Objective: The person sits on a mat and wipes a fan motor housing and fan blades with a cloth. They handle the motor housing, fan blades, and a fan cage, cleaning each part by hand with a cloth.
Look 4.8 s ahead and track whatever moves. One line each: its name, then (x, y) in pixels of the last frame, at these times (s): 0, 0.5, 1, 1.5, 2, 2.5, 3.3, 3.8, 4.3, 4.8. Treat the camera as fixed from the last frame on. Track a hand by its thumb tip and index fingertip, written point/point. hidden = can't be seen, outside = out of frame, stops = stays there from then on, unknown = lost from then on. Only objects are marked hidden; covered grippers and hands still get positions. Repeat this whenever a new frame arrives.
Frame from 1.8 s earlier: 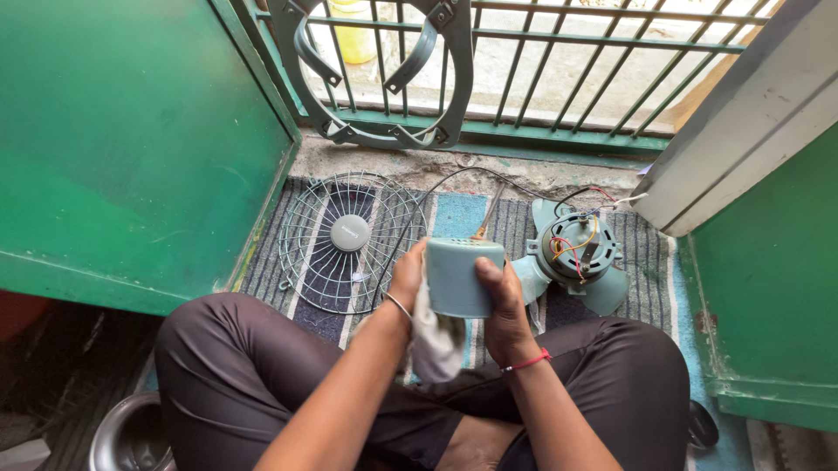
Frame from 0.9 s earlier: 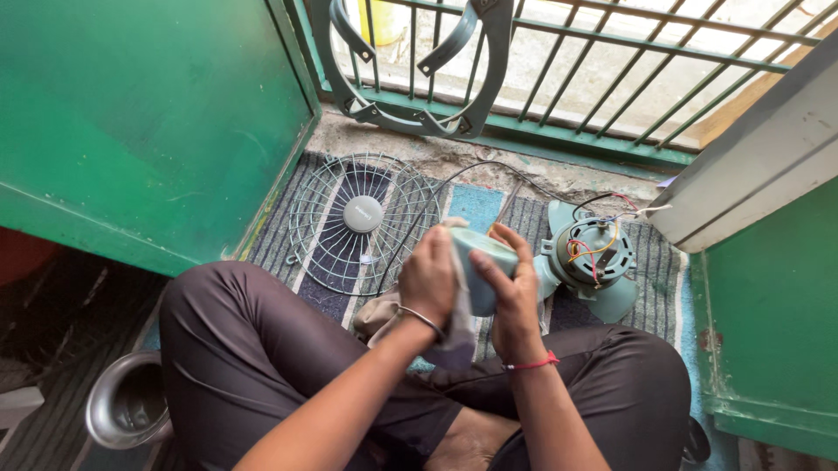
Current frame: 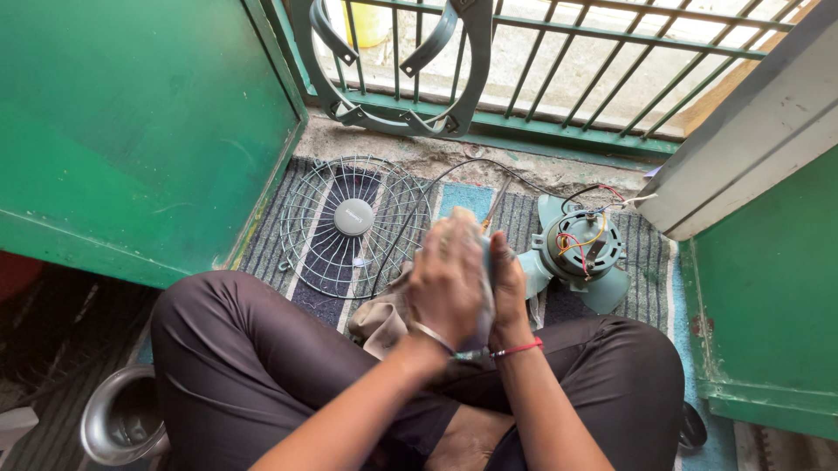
light blue motor housing cover: (486, 272) (497, 274) (484, 278) (502, 286) (495, 294) (490, 295) (498, 275) (461, 267) (433, 289) (469, 293)
beige cleaning cloth: (469, 281) (476, 309) (418, 271) (447, 306) (447, 325) (446, 325) (434, 257) (422, 251) (441, 254) (441, 245)
left hand: (471, 248)/(460, 216) (459, 224)/(466, 229) (400, 234)/(411, 225) (484, 284)/(490, 238) (498, 295)/(485, 260) (485, 279)/(476, 261) (465, 292)/(450, 241) (418, 244)/(415, 212) (430, 238)/(439, 241) (462, 278)/(462, 250)
right hand: (501, 235)/(466, 236) (526, 241)/(477, 236) (541, 247)/(482, 237) (545, 252)/(483, 249) (521, 250)/(468, 259) (512, 253)/(465, 262) (523, 248)/(507, 236) (463, 277)/(478, 220) (411, 320)/(444, 240) (483, 250)/(470, 242)

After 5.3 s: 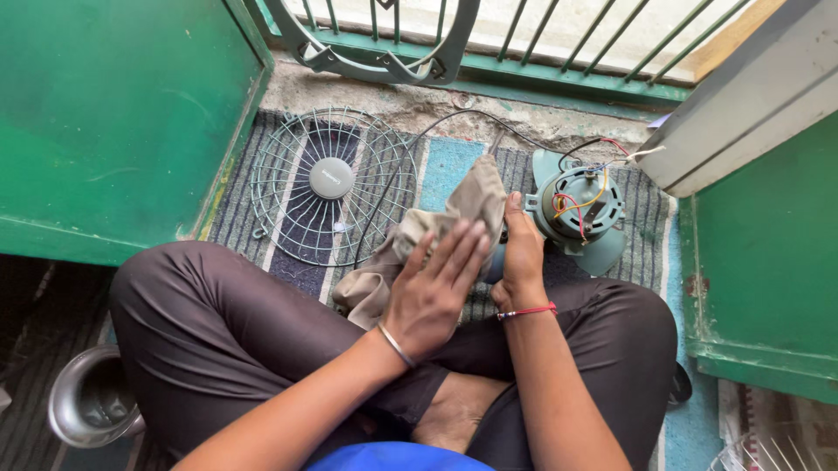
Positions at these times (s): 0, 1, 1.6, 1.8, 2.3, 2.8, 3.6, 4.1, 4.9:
light blue motor housing cover: (491, 259) (454, 254) (447, 265) (450, 253) (465, 257) (479, 261) (470, 270) (469, 256) (454, 271)
beige cleaning cloth: (456, 218) (401, 278) (392, 292) (384, 282) (444, 223) (432, 220) (473, 221) (423, 242) (397, 289)
left hand: (465, 275)/(477, 235) (453, 213)/(445, 220) (440, 217)/(433, 228) (417, 209)/(404, 217) (475, 284)/(480, 246) (481, 250)/(480, 223) (489, 256)/(472, 246) (412, 152)/(420, 177) (458, 220)/(451, 222)
right hand: (517, 198)/(492, 200) (478, 207)/(466, 209) (474, 210)/(452, 211) (492, 211)/(457, 206) (499, 212)/(458, 214) (509, 210)/(473, 215) (501, 208)/(468, 219) (519, 208)/(477, 214) (474, 239)/(476, 213)

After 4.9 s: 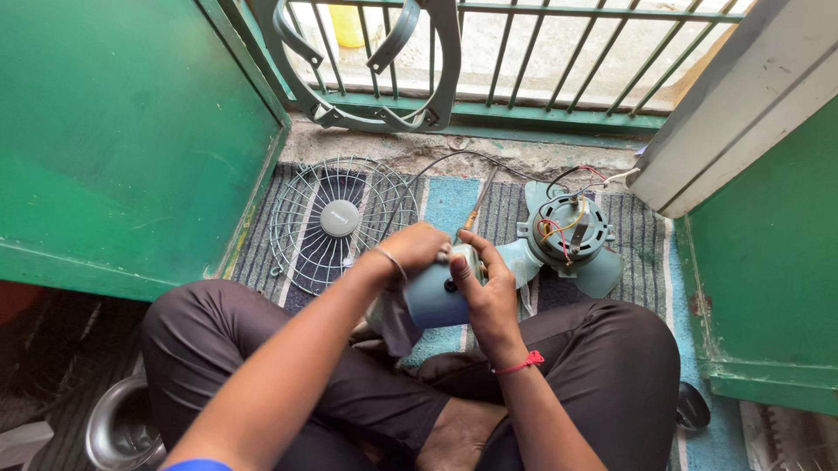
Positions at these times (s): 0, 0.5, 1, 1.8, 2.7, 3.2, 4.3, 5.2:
light blue motor housing cover: (440, 290) (465, 282) (486, 275) (470, 277) (436, 273) hidden (457, 266) (452, 273)
beige cleaning cloth: (394, 314) (395, 266) (408, 264) (409, 248) (397, 302) (440, 241) (364, 281) (418, 239)
left hand: (447, 247)/(441, 249) (456, 257)/(451, 241) (472, 254)/(459, 251) (461, 277)/(450, 245) (401, 243)/(411, 232) (472, 280)/(507, 242) (316, 234)/(333, 204) (427, 271)/(388, 244)
right hand: (454, 258)/(458, 237) (473, 246)/(459, 246) (494, 239)/(481, 242) (477, 244)/(466, 243) (465, 236)/(435, 244) (506, 237)/(477, 234) (492, 228)/(455, 231) (474, 235)/(443, 238)

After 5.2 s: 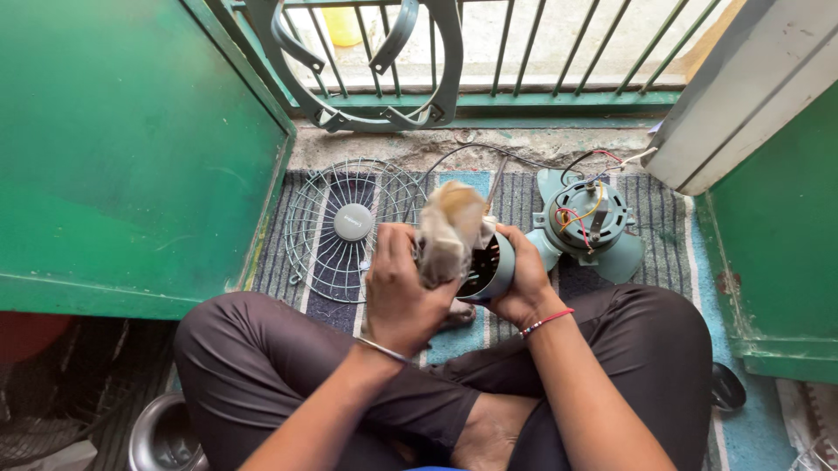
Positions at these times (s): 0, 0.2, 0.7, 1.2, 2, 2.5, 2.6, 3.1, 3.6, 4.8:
light blue motor housing cover: (481, 267) (454, 269) (466, 282) (463, 282) (473, 270) (466, 275) (464, 276) (456, 281) (467, 261) (450, 280)
beige cleaning cloth: (450, 235) (482, 254) (476, 273) (472, 288) (458, 276) (484, 229) (485, 246) (460, 283) (464, 269) hidden
left hand: (462, 267)/(420, 242) (531, 284)/(491, 273) (460, 317)/(459, 312) (457, 325)/(461, 313) (434, 285)/(430, 272) (477, 258)/(465, 234) (504, 308)/(485, 260) (458, 338)/(460, 307) (475, 274)/(484, 252) (476, 328)/(467, 273)
right hand: (500, 228)/(469, 233) (486, 218)/(458, 235) (476, 240)/(468, 249) (477, 241)/(460, 253) (484, 233)/(452, 249) (491, 227)/(453, 233) (503, 214)/(464, 219) (466, 242)/(435, 251) (494, 224)/(456, 220) (469, 243)/(445, 246)

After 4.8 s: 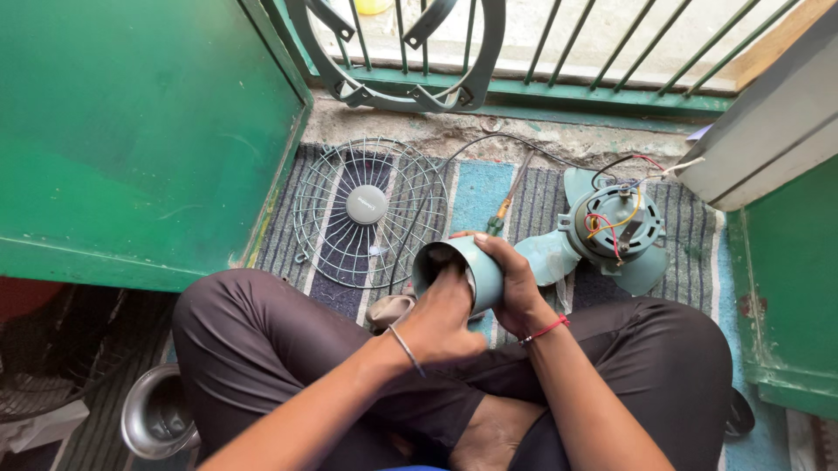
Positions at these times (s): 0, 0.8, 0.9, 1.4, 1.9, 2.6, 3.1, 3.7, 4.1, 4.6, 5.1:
light blue motor housing cover: (460, 276) (453, 288) (448, 285) (465, 287) (477, 256) (477, 266) (483, 272) (465, 258) (448, 250) (436, 219) (441, 221)
beige cleaning cloth: hidden hidden hidden hidden hidden (467, 299) (464, 299) (335, 233) (355, 223) (355, 223) (377, 235)
left hand: (482, 329)/(478, 270) (453, 319)/(484, 282) (447, 316)/(479, 279) (469, 334)/(478, 311) (488, 307)/(497, 264) (454, 261)/(483, 247) (434, 355)/(460, 313) (436, 241)/(405, 211) (432, 292)/(436, 220) (433, 280)/(421, 198) (387, 209)/(381, 197)
right hand: (484, 240)/(457, 240) (464, 246)/(450, 259) (461, 237)/(442, 257) (469, 235)/(454, 244) (511, 224)/(470, 210) (504, 248)/(454, 207) (505, 216)/(478, 227) (483, 244)/(465, 244) (474, 259)/(469, 256) (461, 242)/(465, 220) (471, 244)/(455, 248)

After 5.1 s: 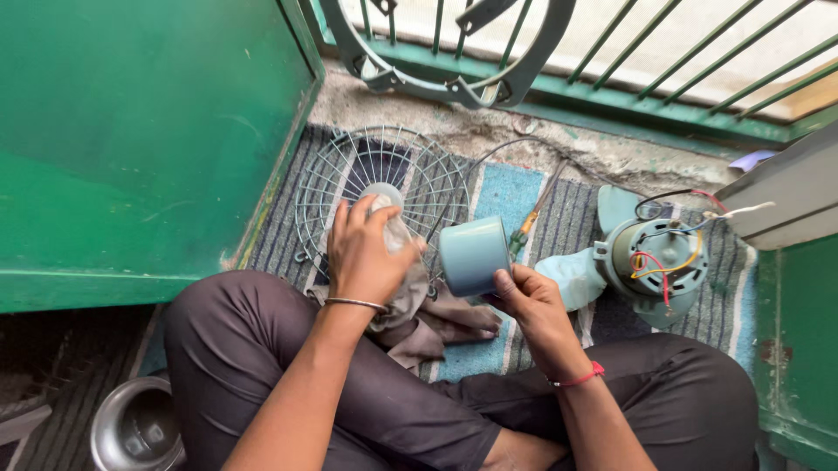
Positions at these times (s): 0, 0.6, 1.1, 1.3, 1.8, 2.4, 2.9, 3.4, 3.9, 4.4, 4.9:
light blue motor housing cover: (475, 256) hidden hidden hidden (512, 274) (495, 295) (543, 179) (565, 111) (581, 115) stops
beige cleaning cloth: (397, 262) (438, 295) (430, 297) (456, 333) (486, 372) (449, 321) (418, 347) (418, 347) (418, 347) (352, 205) (424, 162)
round wire fan cage: (381, 205) (381, 205) (381, 205) (381, 205) (381, 205) (381, 205) (381, 205) (381, 205) (398, 208) (400, 214) (400, 214)
left hand: (408, 228)/(402, 214) (545, 277)/(552, 238) (536, 240)/(515, 234) (559, 296)/(556, 254) (471, 254)/(503, 262) (394, 198)/(423, 199) (397, 233)/(383, 209) (319, 180)/(315, 166) (406, 327)/(410, 309) (370, 235)/(365, 200) (436, 180)/(446, 152)
right hand: (500, 276)/(479, 276) (508, 305)/(499, 298) (518, 304)/(506, 288) (524, 317)/(509, 305) (510, 316)/(500, 302) (504, 308)/(495, 307) (535, 222)/(530, 197) (560, 140)/(577, 97) (417, 269)/(426, 239) (449, 296)/(479, 207) (426, 305)/(472, 217)

